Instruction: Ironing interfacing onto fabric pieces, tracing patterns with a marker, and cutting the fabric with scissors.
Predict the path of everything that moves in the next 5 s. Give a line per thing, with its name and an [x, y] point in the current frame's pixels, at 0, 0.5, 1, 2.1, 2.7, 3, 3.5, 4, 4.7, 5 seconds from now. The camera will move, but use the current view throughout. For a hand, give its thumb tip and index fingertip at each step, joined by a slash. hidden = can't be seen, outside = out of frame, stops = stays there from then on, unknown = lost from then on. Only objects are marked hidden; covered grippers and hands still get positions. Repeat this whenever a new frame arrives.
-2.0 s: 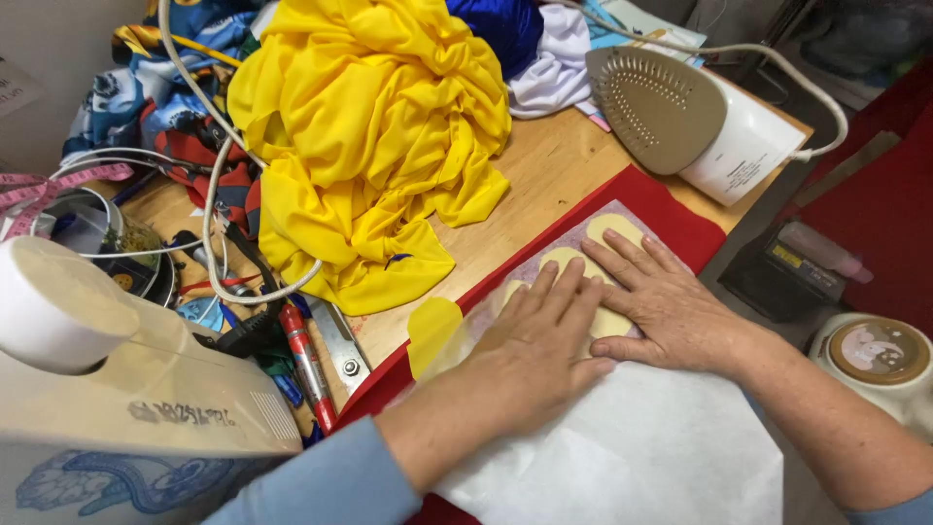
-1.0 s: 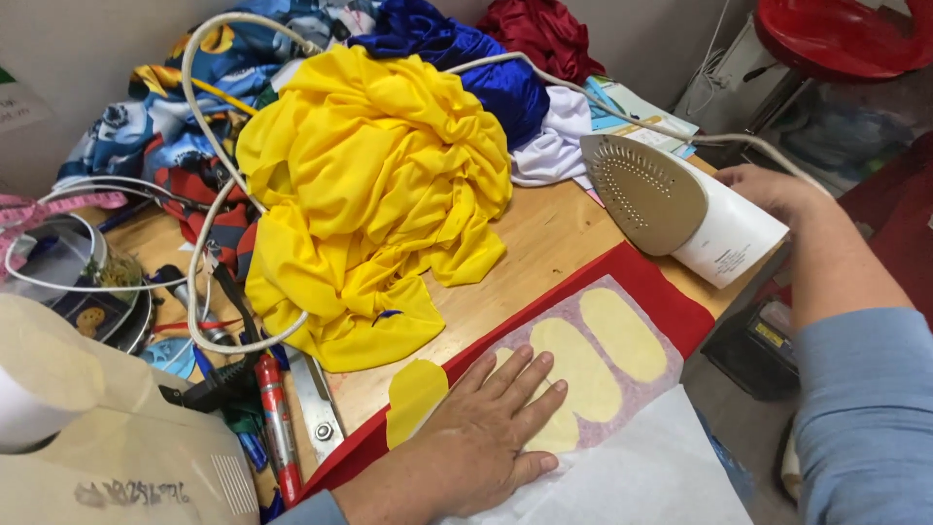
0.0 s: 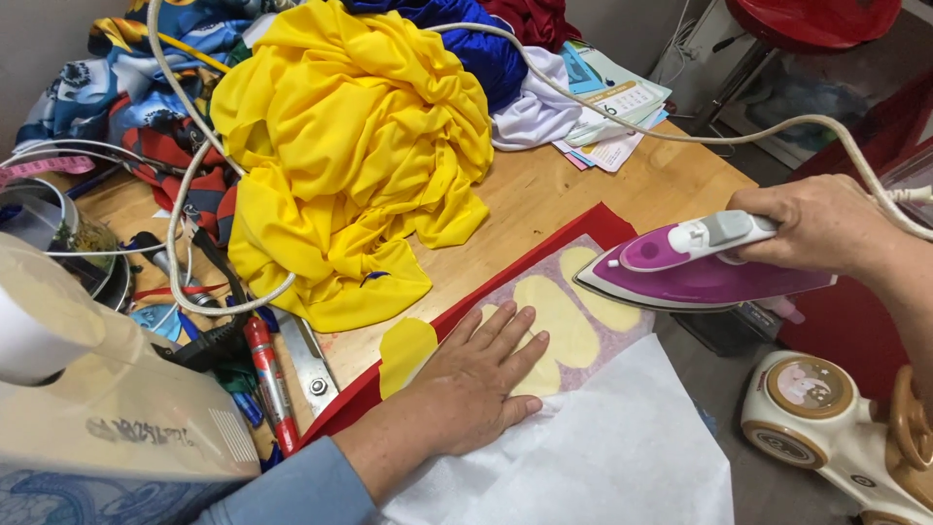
purple and white iron: [707, 265] [731, 241] [647, 276] [554, 297] [574, 301] [569, 318] [608, 298] [543, 301] [539, 336] [548, 330]
white interfacing sheet with yellow ovals: [576, 408] [576, 408] [576, 408] [576, 408] [569, 441] [555, 431] [546, 430] stops
left hand: [544, 402]/[552, 338] [544, 403]/[549, 336] [537, 415]/[509, 353] [415, 411]/[429, 381] outside/[515, 454] [475, 523]/[472, 513] [466, 501]/[460, 516] [457, 500]/[454, 514] [448, 509]/[448, 522] [454, 508]/[450, 517]
right hand: [733, 250]/[745, 231] [760, 228]/[784, 208] [676, 254]/[687, 240] [579, 272]/[600, 248] [607, 267]/[618, 250] [596, 299]/[616, 283] [646, 266]/[654, 266] [562, 270]/[579, 254] [577, 306]/[580, 292] [594, 295]/[600, 289]

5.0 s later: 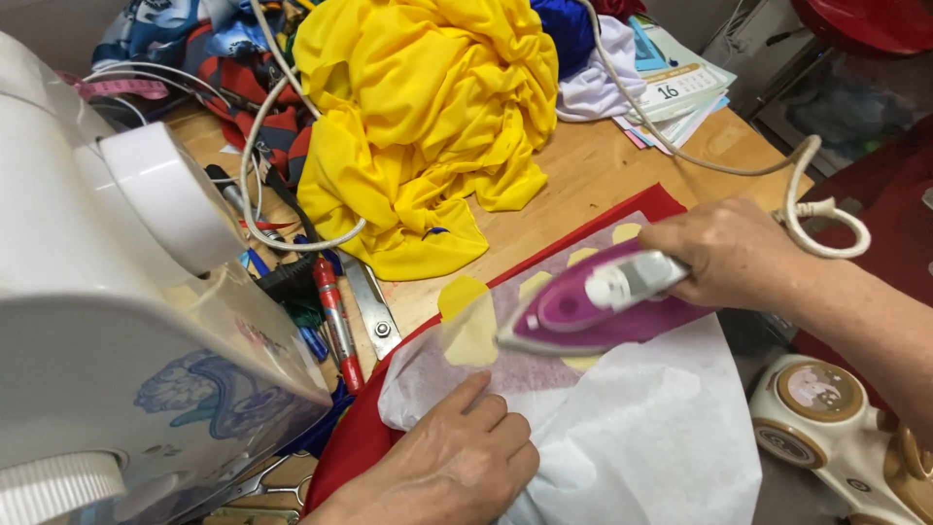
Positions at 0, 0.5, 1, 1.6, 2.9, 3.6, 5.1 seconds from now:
purple and white iron: [605, 299] [630, 251] [630, 307] [656, 268] [654, 291] [596, 286] [609, 311]
left hand: [513, 451]/[508, 459] [540, 459]/[496, 428] [472, 448]/[485, 441] [491, 322]/[475, 304] [426, 349]/[458, 314] [432, 347]/[453, 322] [424, 354]/[448, 324]
right hand: [651, 270]/[659, 264] [648, 240]/[666, 221] [672, 286]/[689, 279] [699, 240]/[707, 228] [702, 261]/[699, 261] [642, 271]/[620, 245] [654, 287]/[671, 291]

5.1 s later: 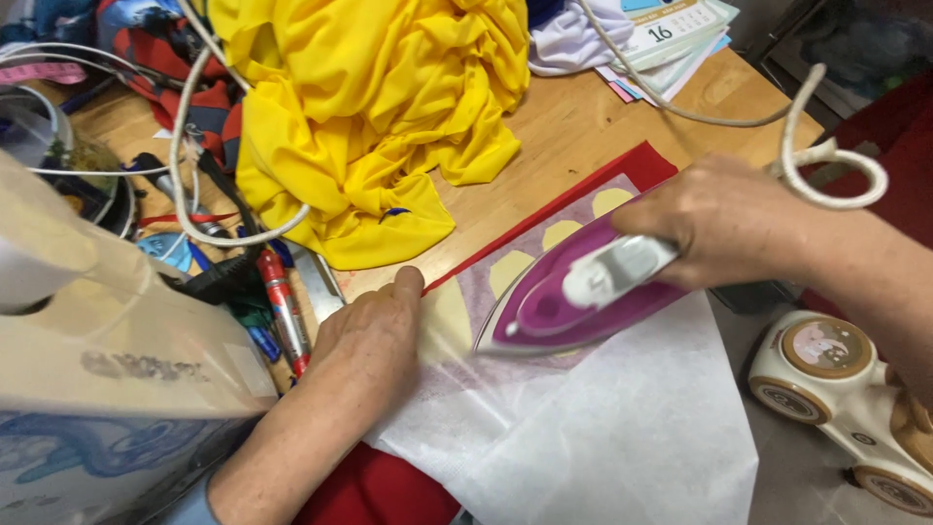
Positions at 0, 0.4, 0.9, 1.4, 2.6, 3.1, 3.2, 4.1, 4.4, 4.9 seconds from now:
purple and white iron: [586, 289] [653, 241] [682, 175] [606, 271] [699, 96] [714, 85] stops
left hand: [380, 348]/[407, 313] [374, 349]/[412, 310] [373, 348]/[412, 308] [378, 347]/[411, 312] [437, 385]/[427, 309] [422, 375]/[428, 309] [416, 363]/[426, 309] [436, 309]/[432, 312] [472, 328]/[459, 295] [483, 295]/[475, 293]
right hand: [634, 260]/[653, 264] [724, 201]/[733, 196] [705, 152]/[709, 128] [646, 247]/[653, 238] [730, 82]/[728, 68] [739, 72]/[739, 69] [748, 88]/[742, 75] [726, 261]/[742, 246] [693, 278]/[711, 263] [691, 275]/[723, 248]

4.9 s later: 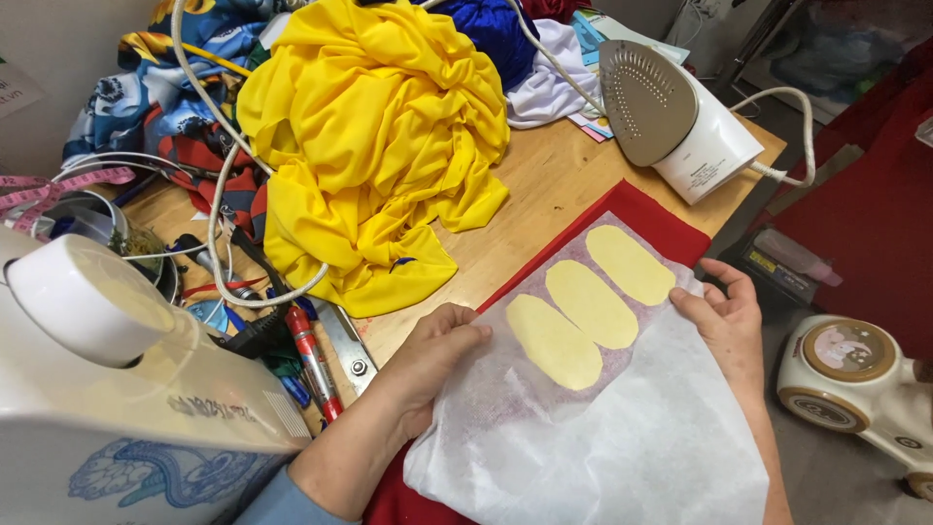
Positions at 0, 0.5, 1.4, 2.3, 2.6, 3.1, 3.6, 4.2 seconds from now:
white interfacing sheet with yellow ovals: [595, 391] [604, 395] [604, 402] [614, 407] [616, 407] [622, 431] [728, 422] [713, 468]
red fabric: [532, 267] [532, 267] [532, 267] [532, 267] [532, 267] [532, 267] [532, 267] [521, 388]
left hand: [489, 329]/[482, 328] [507, 333]/[507, 330] [538, 323]/[531, 315] [529, 313]/[525, 313] [529, 319]/[526, 329] [538, 341]/[532, 319] [567, 410]/[552, 401] [517, 401]/[465, 339]
right hand: [676, 291]/[702, 265] [693, 283]/[697, 269] [665, 286]/[685, 236] [706, 282]/[738, 223] [718, 297]/[714, 270] [745, 291]/[775, 262] [920, 276]/outside [883, 355]/[903, 340]

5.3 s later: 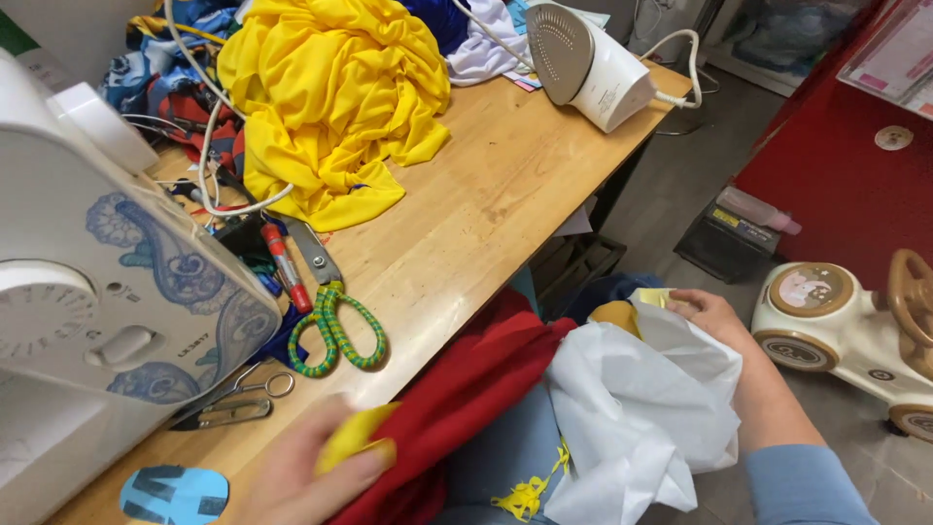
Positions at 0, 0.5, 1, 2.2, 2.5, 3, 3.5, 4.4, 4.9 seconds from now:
white interfacing sheet with yellow ovals: [641, 401] [624, 399] [617, 364] [560, 298] stops
small yellow fabric piece: hidden hidden [373, 507] [422, 289] stops
large crumpled yellow fabric: [335, 99] [335, 99] [335, 99] [339, 111] [346, 109] [339, 105] [342, 109] [348, 113] [347, 117]
right hand: [664, 306]/[670, 295] [631, 295]/[633, 283] [628, 309]/[634, 282] [477, 220]/[489, 214] [471, 222]/[475, 200] [483, 226]/[494, 218] [501, 207]/[506, 195] [506, 220]/[499, 199] [514, 189]/[519, 184]

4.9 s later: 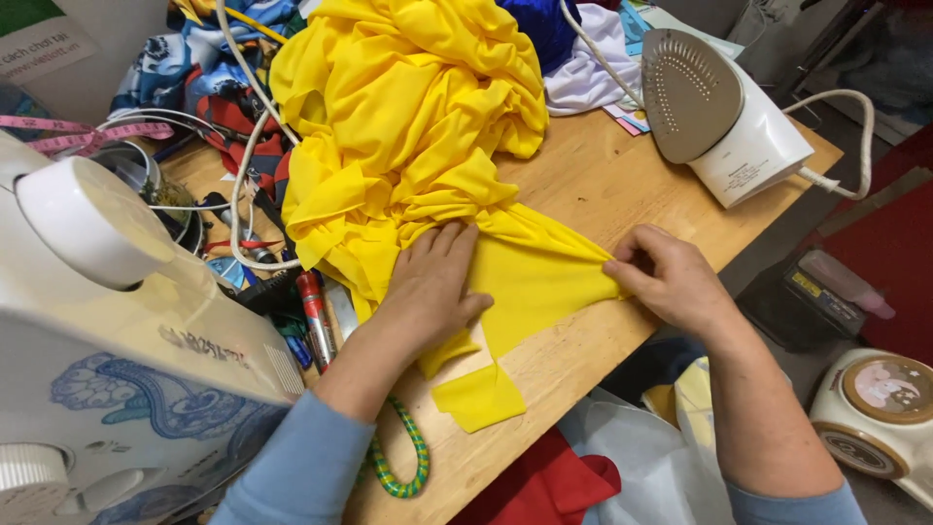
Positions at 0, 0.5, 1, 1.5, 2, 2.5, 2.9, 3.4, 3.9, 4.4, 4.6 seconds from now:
large crumpled yellow fabric: [415, 149] [417, 163] [414, 169] [410, 179] [416, 195] stops
blue oval pattern template: outside outside outside outside outside outside outside [462, 483] [534, 309] [529, 315] [528, 317]
left hand: [489, 308]/[479, 232] [535, 419]/[522, 385] [521, 334]/[502, 263] [539, 422]/[526, 342] [474, 469]/[464, 430] outside outside [432, 464]/[406, 473] [475, 386]/[476, 372] [461, 376]/[478, 361] [484, 358]/[505, 339]
right hand: [608, 273]/[614, 265] [630, 267]/[648, 248] [597, 276]/[594, 259] [590, 308]/[594, 275] [589, 363]/[591, 362] [497, 469]/[497, 464] [460, 524]/[460, 512] [508, 515]/[525, 493] [562, 328]/[566, 312] [554, 331]/[556, 312] [554, 332]/[552, 313]

